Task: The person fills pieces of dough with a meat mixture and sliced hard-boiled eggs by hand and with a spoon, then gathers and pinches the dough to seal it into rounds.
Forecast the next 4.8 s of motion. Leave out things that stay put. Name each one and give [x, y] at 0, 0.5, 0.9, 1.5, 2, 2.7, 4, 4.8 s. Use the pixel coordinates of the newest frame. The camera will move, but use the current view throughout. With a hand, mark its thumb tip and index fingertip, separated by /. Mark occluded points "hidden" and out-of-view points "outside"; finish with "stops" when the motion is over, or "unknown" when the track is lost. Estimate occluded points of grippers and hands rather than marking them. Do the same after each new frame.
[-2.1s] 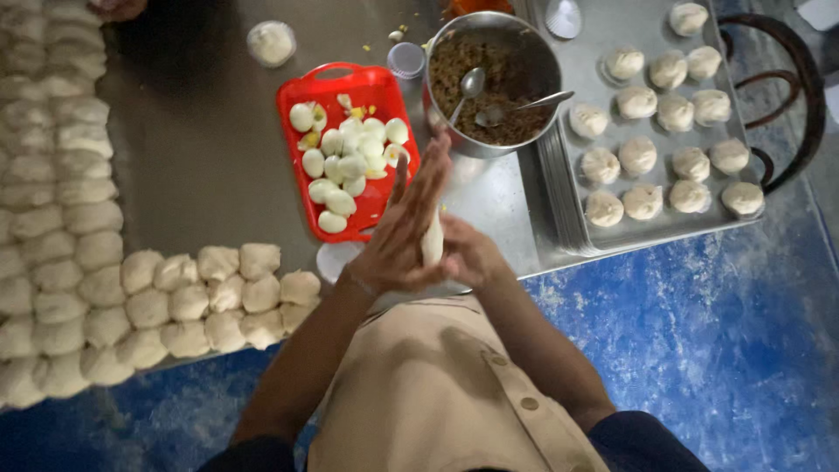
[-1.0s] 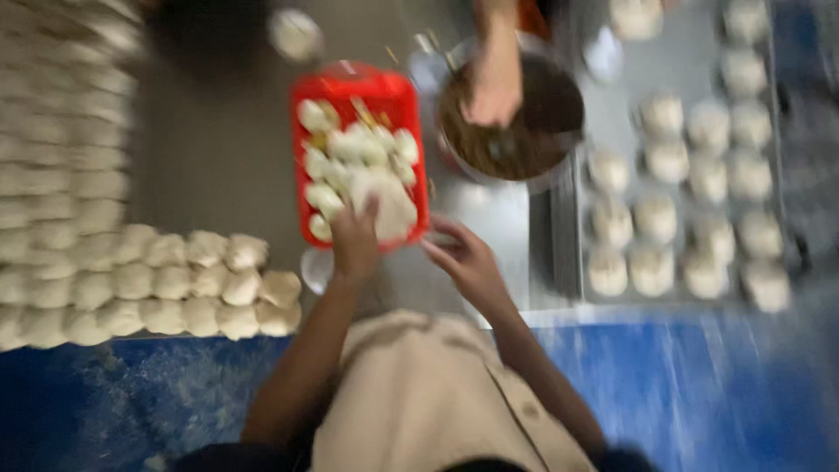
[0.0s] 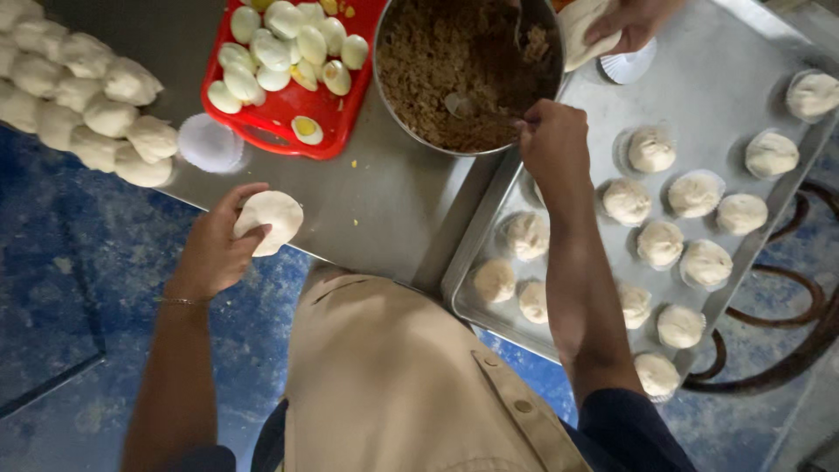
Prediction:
dough piece (bun): [269, 220] [346, 210] [390, 136] [401, 118] [385, 99] [417, 96] [408, 88] [425, 77]
metal spoon: [485, 113] [497, 103] [489, 112] [478, 125] [484, 101] [487, 106] [518, 107] [523, 106]
scoop of meat filling: hidden hidden hidden hidden [461, 92] [473, 83] [403, 86] [419, 74]
left hand: [269, 229]/[264, 191] [345, 218]/[342, 178] [388, 146]/[395, 103] [395, 132]/[407, 87] [382, 118]/[383, 60] [402, 103]/[422, 64] [382, 70]/[402, 45] [396, 51]/[420, 38]
right hand: [519, 120]/[528, 118] [514, 119]/[517, 125] [508, 138]/[503, 136] [508, 141]/[503, 138] [512, 128]/[507, 118] [514, 149]/[520, 137] [547, 131]/[543, 125] [540, 128]/[536, 119]

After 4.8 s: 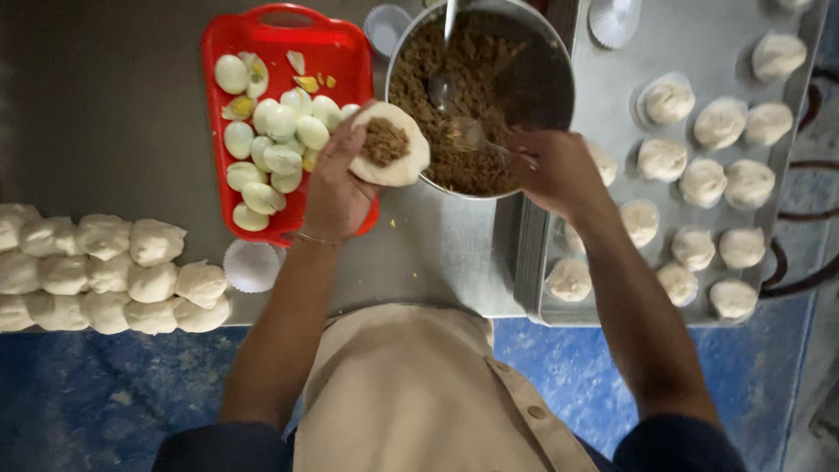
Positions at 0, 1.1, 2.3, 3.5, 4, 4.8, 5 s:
dough piece (bun): [389, 143] [277, 203] [220, 308] [195, 330] [209, 332] [206, 334] [217, 328]
metal spoon: [492, 144] [465, 175] [389, 209] stops
hard-boiled egg slice: [314, 215] [314, 215] [302, 224] [224, 262] stops
scoop of meat filling: [383, 142] [271, 203] [214, 310] [189, 332] [204, 333] [202, 334] [212, 328]
left hand: [355, 130]/[374, 106] [267, 204]/[256, 172] [190, 314]/[201, 286] [166, 344]/[171, 311] [181, 343]/[189, 311] [182, 343]/[188, 312] [190, 334]/[199, 309]
right hand: [512, 155]/[505, 145] [490, 172]/[483, 153] [315, 214]/[308, 201] [298, 287]/[294, 270] [291, 264]/[293, 243] [275, 246]/[279, 236] [296, 208]/[287, 180]

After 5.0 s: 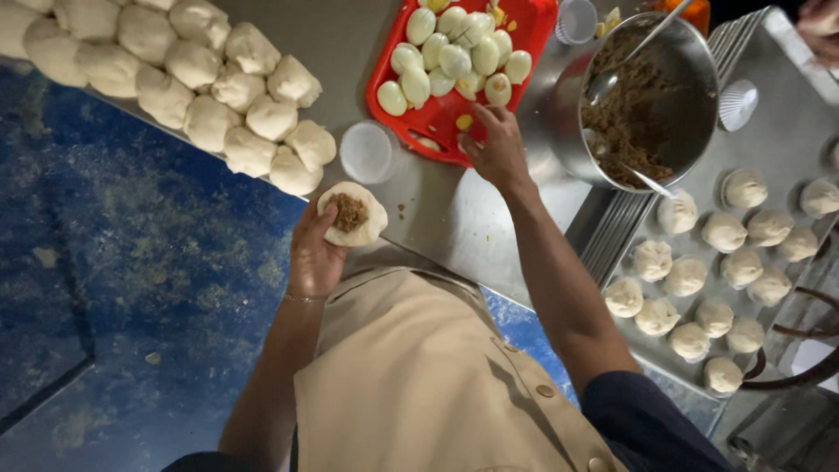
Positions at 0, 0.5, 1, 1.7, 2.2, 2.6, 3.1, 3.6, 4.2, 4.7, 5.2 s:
dough piece (bun): [353, 214] [365, 206] [389, 182] [394, 178] [409, 173] [375, 194] [367, 189] [376, 185] [395, 184] [399, 187] [434, 183]
hard-boiled egg slice: [427, 143] [427, 143] [427, 143] [427, 143] [427, 143] [427, 143] [414, 155] [421, 162] [433, 187] [443, 187] [451, 200]
scoop of meat filling: [347, 212] [359, 204] [387, 180] [390, 176] [404, 169] [369, 192] [363, 186] [372, 182] [391, 181] [395, 184] [428, 174]
left hand: [330, 207]/[338, 188] [344, 199]/[352, 177] [372, 173]/[379, 154] [375, 166]/[385, 148] [415, 176]/[408, 148] [377, 190]/[368, 165] [367, 186]/[357, 162] [374, 183]/[370, 158] [394, 179]/[391, 153] [402, 182]/[395, 153] [433, 201]/[438, 145]
right hand: [464, 138]/[473, 109] [448, 139]/[457, 110] [440, 137]/[447, 126] [458, 132]/[466, 118] [418, 185]/[422, 167] [437, 190]/[443, 174] [412, 169]/[411, 138] [419, 172]/[425, 157] [431, 202]/[444, 192] [442, 202]/[442, 187] [460, 200]/[456, 179]

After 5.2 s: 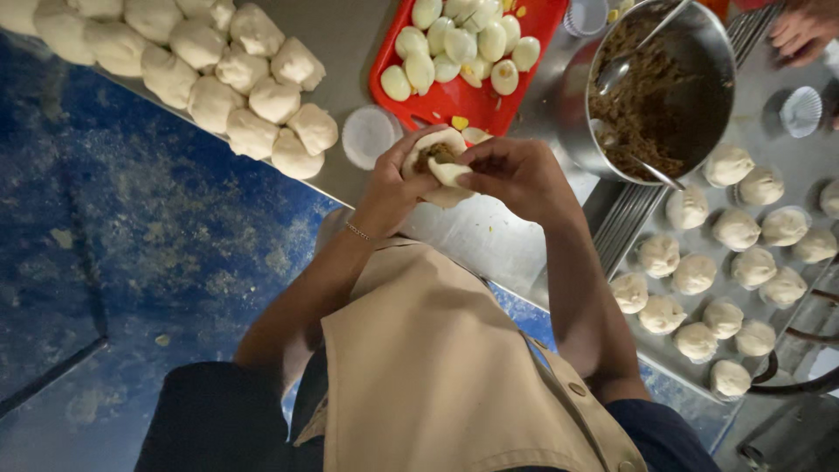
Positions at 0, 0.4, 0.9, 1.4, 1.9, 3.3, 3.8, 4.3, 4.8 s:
dough piece (bun): [439, 165] [461, 173] [529, 195] [580, 229] [621, 198] [675, 87] [670, 75] [686, 81] [667, 89]
hard-boiled egg slice: [448, 172] [461, 165] [542, 195] [594, 233] [646, 207] [706, 91] [692, 57] [710, 72] [686, 77]
scoop of meat filling: [434, 156] [449, 159] [516, 186] [561, 220] [617, 190] [695, 74] hidden hidden hidden
left hand: [438, 182]/[444, 128] [469, 174]/[468, 137] [536, 197]/[532, 159] [583, 236]/[589, 203] [640, 209]/[649, 168] [673, 105]/[713, 25] [703, 70]/[737, 26] [693, 30]/[744, 26] [653, 25]/[688, 39]
right hand: [463, 180]/[461, 161] [485, 175]/[491, 160] [547, 234]/[558, 189] [610, 248]/[613, 207] [639, 214]/[652, 187] [658, 131]/[690, 110] [663, 113]/[719, 88] [695, 100]/[737, 66] [680, 117]/[701, 82]

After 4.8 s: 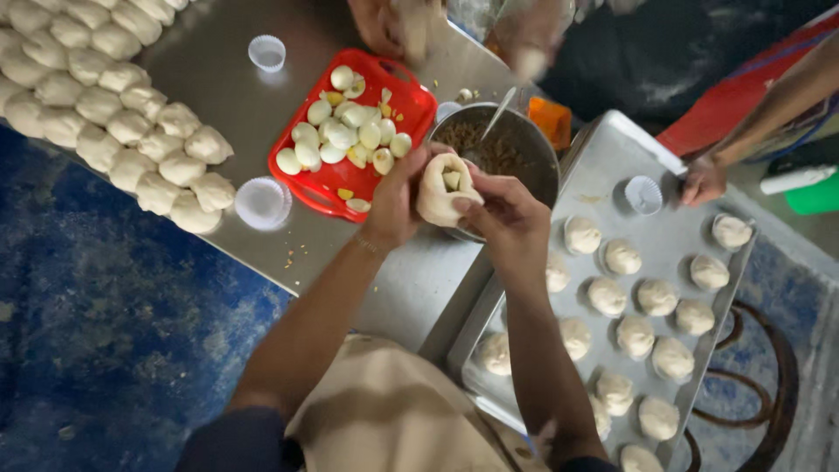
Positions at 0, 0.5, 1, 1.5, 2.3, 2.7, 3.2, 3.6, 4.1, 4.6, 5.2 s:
dough piece (bun): [447, 189] [445, 181] [436, 183] [445, 175] [445, 178] [444, 174] [441, 174] [437, 182] [429, 192] [432, 217] [446, 193]
left hand: [416, 149]/[449, 157] [417, 154]/[451, 155] [446, 176]/[447, 151] [432, 130]/[450, 142] [425, 133]/[459, 155] [444, 140]/[451, 148] [430, 120]/[456, 146] [407, 142]/[441, 159] [419, 140]/[455, 168] [428, 179]/[453, 187] [423, 147]/[461, 178]
right hand: [464, 207]/[471, 184] [462, 196]/[471, 181] [449, 202]/[458, 179] [457, 193]/[470, 183] [460, 202]/[472, 181] [460, 200]/[468, 179] [451, 193]/[463, 173] [459, 194]/[469, 175] [441, 207]/[451, 172] [435, 229]/[440, 189] [454, 194]/[464, 181]

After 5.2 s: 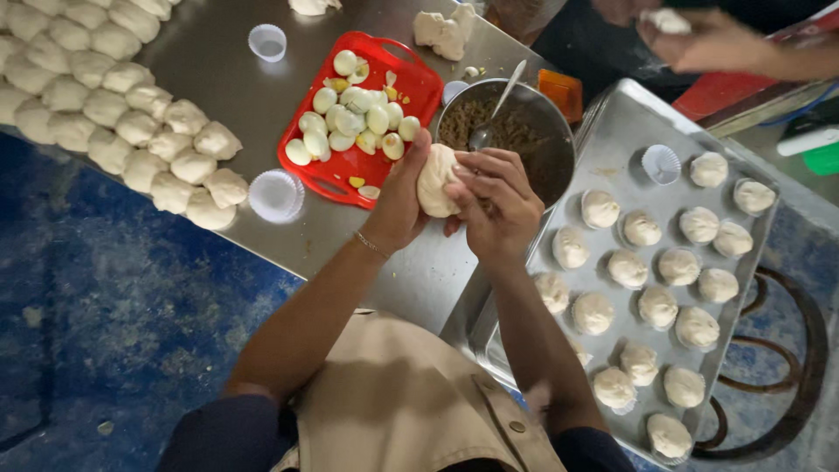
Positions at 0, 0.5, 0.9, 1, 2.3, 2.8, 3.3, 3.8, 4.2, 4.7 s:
dough piece (bun): [440, 181] [432, 198] [425, 207] [420, 211] [327, 198] [324, 200] [397, 253] [556, 277] [600, 206] [563, 190]
white paper liner: hidden hidden hidden hidden [314, 202] [323, 201] [393, 253] [550, 275] [594, 210] [558, 194]
white paper liner: hidden hidden hidden hidden [302, 199] [310, 196] [394, 248] [426, 295] [378, 325] [339, 276]
left hand: [415, 135]/[456, 165] [451, 136]/[475, 193] [416, 161]/[449, 191] [411, 158]/[443, 193] [225, 229]/[240, 213] [292, 173]/[330, 171] [390, 224]/[422, 234] [414, 257]/[433, 266] [364, 292]/[377, 293] [331, 270]/[342, 254]
right hand: [448, 182]/[457, 169] [443, 218]/[443, 187] [440, 215]/[442, 192] [433, 218]/[434, 202] [312, 205]/[318, 178] [298, 214]/[321, 174] [396, 281]/[407, 221] [535, 291]/[578, 260] [593, 221]/[613, 188] [621, 199]/[643, 187]

